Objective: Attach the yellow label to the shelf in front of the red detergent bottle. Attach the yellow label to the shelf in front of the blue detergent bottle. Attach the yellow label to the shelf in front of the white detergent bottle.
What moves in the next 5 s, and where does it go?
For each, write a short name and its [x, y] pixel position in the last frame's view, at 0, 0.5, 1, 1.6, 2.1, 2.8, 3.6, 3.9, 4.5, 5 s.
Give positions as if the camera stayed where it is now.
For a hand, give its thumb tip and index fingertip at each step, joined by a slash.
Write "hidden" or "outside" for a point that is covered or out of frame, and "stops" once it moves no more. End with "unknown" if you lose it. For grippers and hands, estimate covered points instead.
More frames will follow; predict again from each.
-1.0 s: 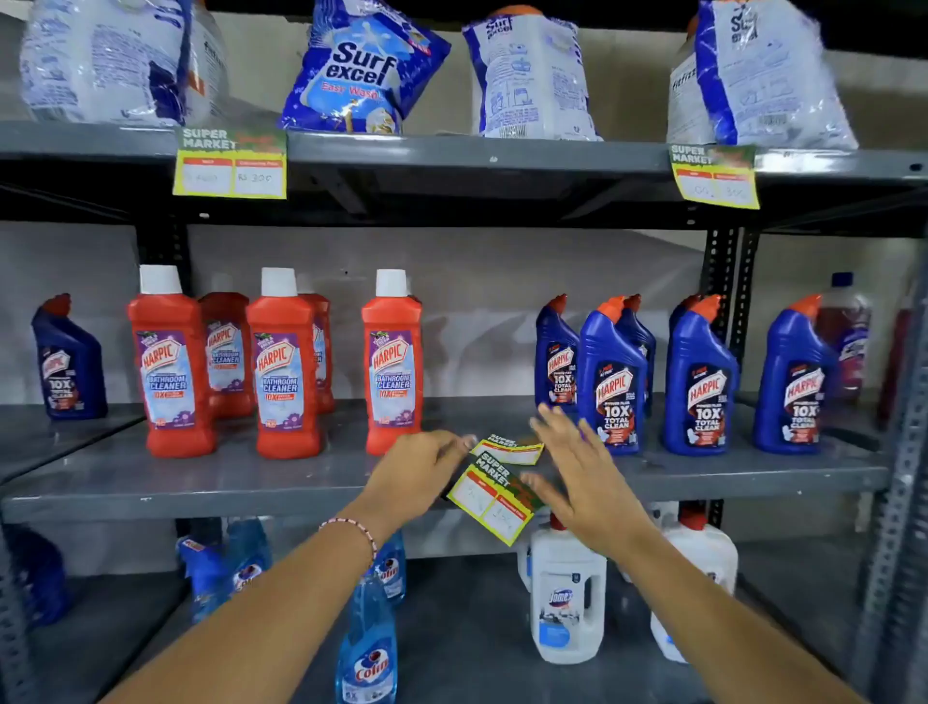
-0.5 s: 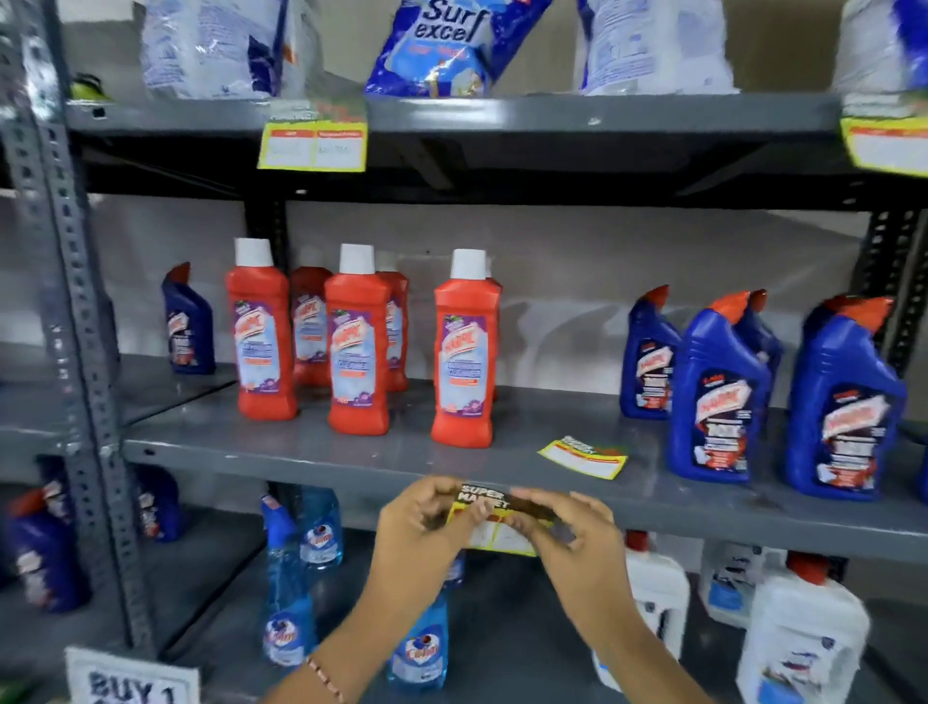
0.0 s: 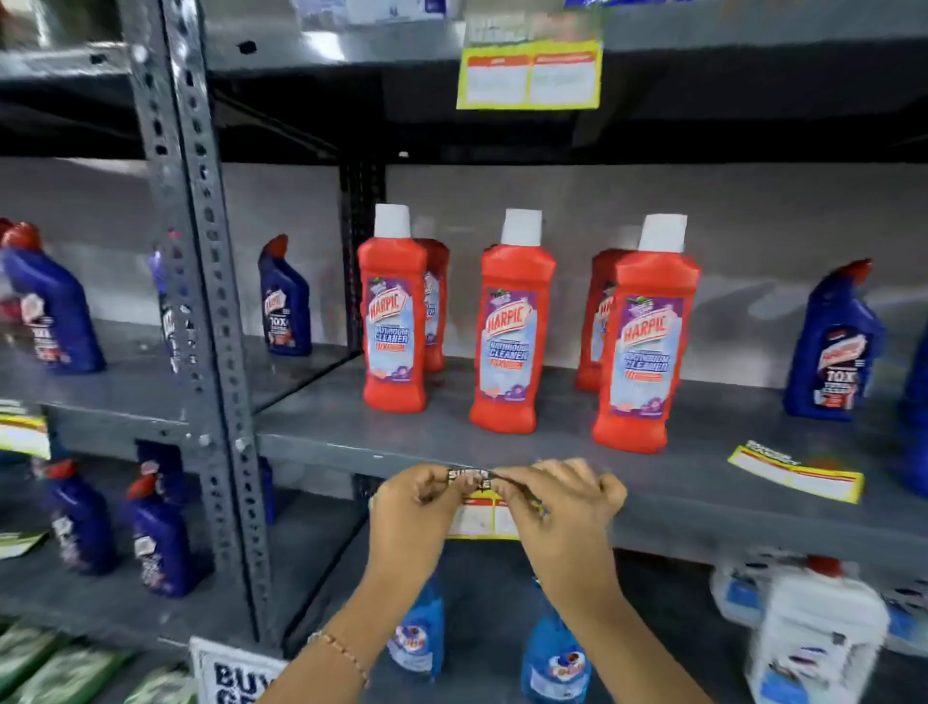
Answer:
yellow supermarket price label: [796, 472] [796, 472] [814, 456] outside outside outside outside outside outside hidden
left hand: [472, 480]/[470, 494] [463, 457]/[452, 460] [683, 458]/[691, 449] outside outside outside outside outside outside outside
right hand: [501, 485]/[498, 481] [613, 467]/[626, 446] [821, 459]/[815, 439] outside outside outside outside outside outside outside

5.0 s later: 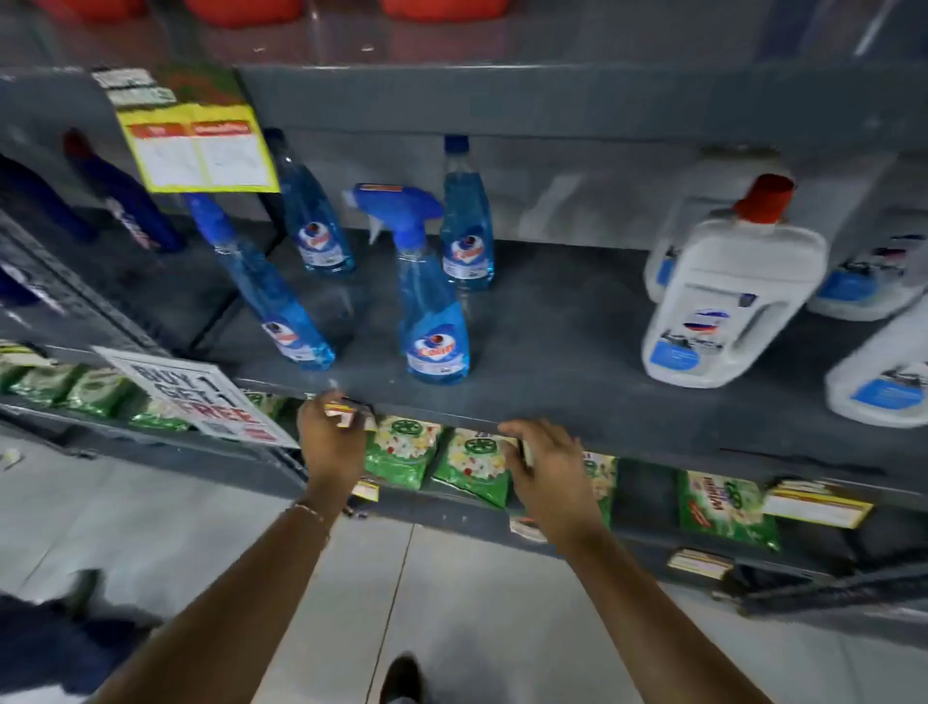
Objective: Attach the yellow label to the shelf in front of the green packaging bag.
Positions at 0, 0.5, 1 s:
left hand: [362, 414]/[353, 409] [318, 416]/[312, 409] [336, 424]/[331, 424]
right hand: [508, 446]/[501, 433] [360, 420]/[359, 417] [368, 430]/[375, 422]

